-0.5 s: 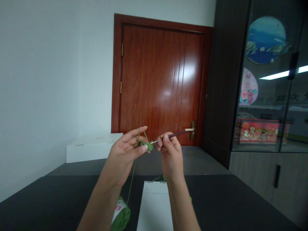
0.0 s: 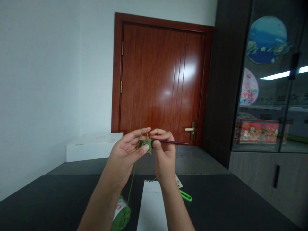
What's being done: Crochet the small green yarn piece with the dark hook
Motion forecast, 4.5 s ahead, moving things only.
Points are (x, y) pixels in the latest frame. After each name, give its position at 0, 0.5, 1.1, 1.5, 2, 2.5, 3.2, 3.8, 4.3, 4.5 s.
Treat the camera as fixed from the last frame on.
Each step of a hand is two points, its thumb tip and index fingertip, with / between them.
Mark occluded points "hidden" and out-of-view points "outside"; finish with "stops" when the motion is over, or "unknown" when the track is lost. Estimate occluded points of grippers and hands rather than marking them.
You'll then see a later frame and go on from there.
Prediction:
dark crochet hook: (166, 142) (166, 150) (164, 143) (167, 138) (164, 141) (162, 139) (164, 141) (173, 152) (172, 149) (165, 144)
small green crocheted piece: (146, 144) (143, 142) (144, 143) (143, 146) (146, 147) (148, 144) (146, 146) (150, 149) stops
left hand: (152, 146)/(149, 130) (151, 142)/(144, 128) (152, 148)/(146, 127) (151, 152)/(151, 126) (149, 158)/(155, 132) (151, 147)/(149, 130) (151, 147)/(142, 121) (153, 150)/(146, 122) (153, 148)/(142, 123) (153, 148)/(143, 121)
right hand: (155, 139)/(158, 142) (151, 142)/(154, 145) (155, 142)/(157, 144) (165, 137)/(162, 141) (164, 135)/(163, 144) (160, 135)/(160, 143) (157, 137)/(161, 142) (158, 144)/(160, 147) stops

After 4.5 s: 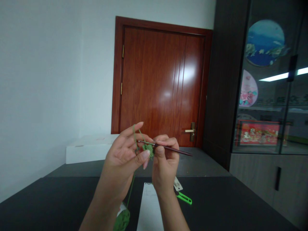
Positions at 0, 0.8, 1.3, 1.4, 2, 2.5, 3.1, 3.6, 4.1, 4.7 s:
dark crochet hook: (165, 147) (167, 146) (171, 143) (172, 143) (177, 154) (169, 145) (174, 141) (166, 167) (178, 144) (177, 140)
small green crocheted piece: (148, 151) (150, 153) (147, 157) (147, 157) (151, 156) (149, 153) (148, 156) (150, 149) stops
left hand: (152, 151)/(142, 124) (150, 154)/(139, 120) (146, 158)/(144, 122) (144, 158)/(145, 123) (150, 155)/(153, 131) (151, 154)/(144, 123) (147, 155)/(152, 131) (155, 150)/(150, 126) (154, 151)/(151, 131) (152, 151)/(152, 132)
right hand: (159, 145)/(160, 148) (163, 144)/(162, 147) (172, 141)/(168, 145) (172, 140)/(168, 145) (165, 149)/(166, 151) (164, 140)/(167, 148) (176, 138)/(172, 146) (157, 146)/(156, 146) (163, 142)/(163, 144) (170, 139)/(169, 141)

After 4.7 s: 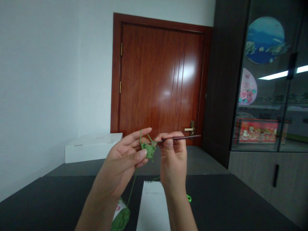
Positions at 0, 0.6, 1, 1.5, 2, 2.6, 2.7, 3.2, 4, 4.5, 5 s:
dark crochet hook: (176, 138) (181, 138) (182, 139) (175, 170) (171, 168) (177, 155) (177, 142) (162, 140) (172, 140) (175, 164) (170, 176)
small green crocheted piece: (149, 150) (148, 147) (147, 148) (145, 147) (144, 146) (146, 144) (145, 146) (145, 146) (147, 153) (151, 154) (151, 156)
left hand: (150, 150)/(150, 131) (148, 149)/(146, 132) (148, 149)/(147, 132) (149, 149)/(144, 132) (149, 147)/(143, 132) (149, 146)/(141, 123) (150, 146)/(142, 125) (150, 149)/(145, 129) (147, 151)/(152, 133) (151, 154)/(143, 148) (154, 157)/(141, 150)
right hand: (168, 137)/(167, 140) (171, 137)/(171, 140) (170, 139)/(169, 141) (154, 150)/(152, 153) (152, 151)/(148, 154) (159, 147)/(156, 147) (166, 140)/(163, 143) (157, 137)/(159, 144) (172, 137)/(167, 143) (159, 151)/(159, 152) (155, 154)/(154, 155)

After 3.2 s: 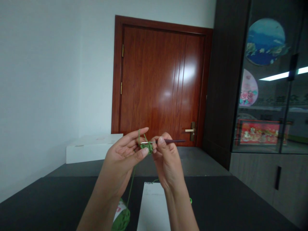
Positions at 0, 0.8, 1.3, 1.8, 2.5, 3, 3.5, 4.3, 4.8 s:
dark crochet hook: (163, 141) (173, 140) (176, 165) (171, 176) (171, 141) stops
small green crocheted piece: (146, 147) (148, 154) (152, 154) (152, 156) (147, 160) (148, 157) (149, 156) (149, 159) (149, 159)
left hand: (151, 150)/(146, 129) (148, 152)/(153, 134) (152, 155)/(144, 149) (155, 158)/(142, 150) (145, 160)/(137, 149) (150, 159)/(141, 148) (150, 157)/(152, 136) (148, 158)/(154, 136) (148, 159)/(155, 136)
right hand: (158, 137)/(160, 145) (173, 138)/(168, 144) (160, 151)/(160, 153) (156, 155)/(155, 156) (171, 138)/(168, 145) (168, 136)/(165, 146) (167, 135)/(165, 145) (171, 136)/(168, 145) (168, 136)/(167, 146)

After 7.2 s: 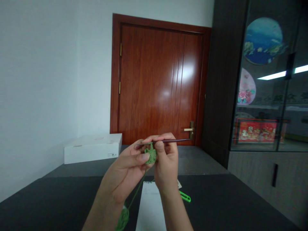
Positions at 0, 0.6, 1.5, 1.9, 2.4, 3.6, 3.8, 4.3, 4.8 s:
dark crochet hook: (164, 141) (168, 143) (176, 137) (180, 144) (162, 172) (168, 166) (172, 155) (171, 139) (165, 143)
small green crocheted piece: (151, 155) (153, 155) (148, 149) (146, 149) (149, 146) (148, 145) (151, 151) (148, 154) (145, 146)
left hand: (152, 156)/(147, 145) (152, 156)/(140, 152) (151, 151)/(147, 134) (150, 151)/(146, 135) (152, 149)/(146, 130) (150, 149)/(144, 128) (152, 153)/(153, 131) (147, 151)/(151, 132) (148, 147)/(141, 126)
right hand: (157, 140)/(157, 143) (166, 142)/(164, 143) (170, 138)/(168, 140) (166, 144)/(163, 146) (153, 151)/(153, 154) (152, 148)/(154, 152) (161, 151)/(161, 153) (170, 136)/(167, 145) (157, 137)/(161, 145)

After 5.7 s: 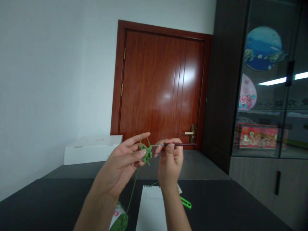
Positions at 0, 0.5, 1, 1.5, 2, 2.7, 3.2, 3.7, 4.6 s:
dark crochet hook: (173, 144) (158, 143) (160, 163) (170, 145) (162, 144) (165, 144) (172, 159) (162, 143) (159, 143)
left hand: (148, 150)/(149, 134) (149, 149)/(146, 135) (150, 151)/(147, 133) (148, 154)/(150, 137) (150, 151)/(147, 133) (148, 156)/(151, 138) (152, 158)/(156, 140) (148, 151)/(150, 139) (150, 151)/(147, 137)
right hand: (172, 141)/(169, 145) (157, 139)/(156, 147) (152, 148)/(152, 150) (170, 142)/(168, 147) (156, 141)/(159, 145) (166, 139)/(164, 149) (159, 150)/(160, 153) (159, 138)/(159, 146) (158, 141)/(156, 144)

